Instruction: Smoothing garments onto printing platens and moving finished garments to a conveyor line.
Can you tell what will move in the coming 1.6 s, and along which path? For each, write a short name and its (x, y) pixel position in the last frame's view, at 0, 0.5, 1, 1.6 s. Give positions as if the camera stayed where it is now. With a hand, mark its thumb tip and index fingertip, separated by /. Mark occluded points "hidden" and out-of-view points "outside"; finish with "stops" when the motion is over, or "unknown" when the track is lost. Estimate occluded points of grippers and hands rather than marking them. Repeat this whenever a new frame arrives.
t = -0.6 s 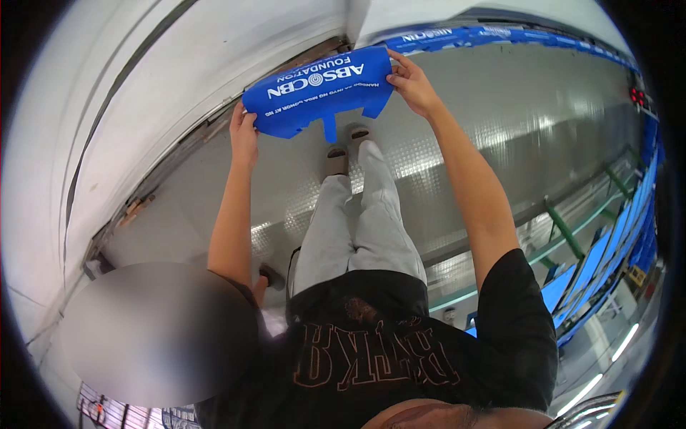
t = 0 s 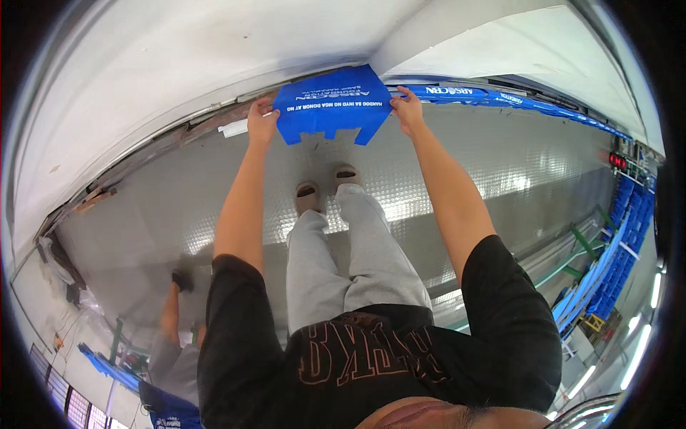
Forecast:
blue printed tote bag: (332, 103) (340, 112) (291, 133) outside
left hand: (279, 110)/(269, 100) (290, 113)/(283, 103) (251, 130)/(247, 123) (232, 396)/(226, 393)
right hand: (388, 100)/(395, 85) (399, 102)/(409, 90) (364, 99)/(367, 91) (174, 411)/(156, 396)

